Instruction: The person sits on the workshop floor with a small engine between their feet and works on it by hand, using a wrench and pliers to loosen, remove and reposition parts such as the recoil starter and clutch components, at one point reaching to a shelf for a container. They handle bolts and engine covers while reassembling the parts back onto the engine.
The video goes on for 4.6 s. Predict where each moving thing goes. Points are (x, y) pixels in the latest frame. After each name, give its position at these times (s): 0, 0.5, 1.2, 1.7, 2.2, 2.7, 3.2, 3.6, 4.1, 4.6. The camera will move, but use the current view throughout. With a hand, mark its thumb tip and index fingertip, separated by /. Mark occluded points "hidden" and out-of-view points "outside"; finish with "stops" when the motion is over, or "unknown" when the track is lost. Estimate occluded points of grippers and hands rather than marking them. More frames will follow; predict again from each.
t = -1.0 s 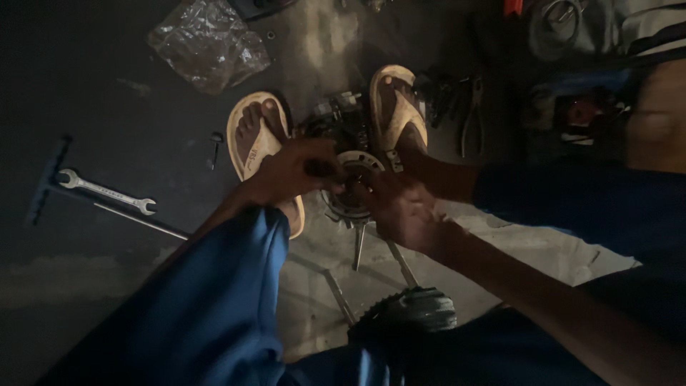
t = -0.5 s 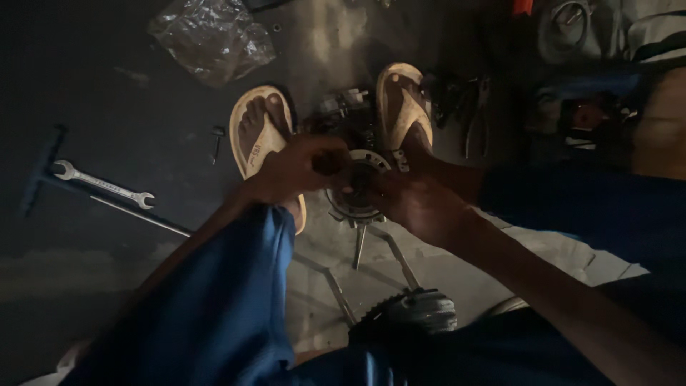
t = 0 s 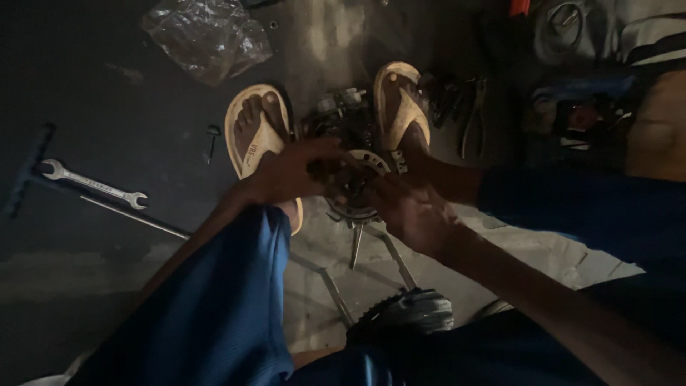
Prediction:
right hand: (384, 205)/(368, 192) (375, 207)/(352, 193) (383, 209)/(356, 190) (380, 207)/(355, 200) (380, 199)/(358, 182) (390, 197)/(359, 187) (382, 201)/(363, 189) (385, 202)/(363, 194) (376, 196)/(354, 183) (391, 195)/(365, 184)

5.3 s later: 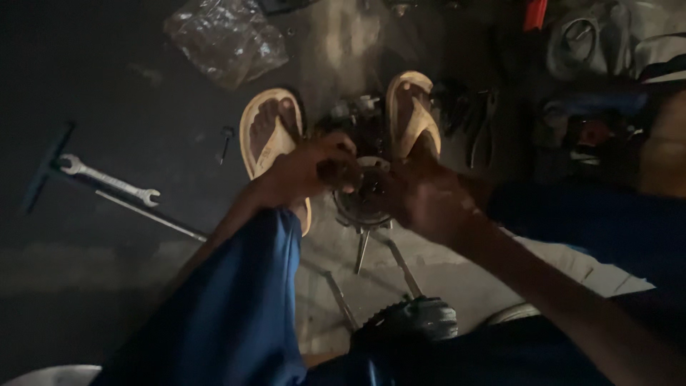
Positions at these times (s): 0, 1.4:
left hand: (350, 191)/(357, 175) (293, 292)/(253, 235)
right hand: (385, 203)/(371, 182) (371, 190)/(360, 171)

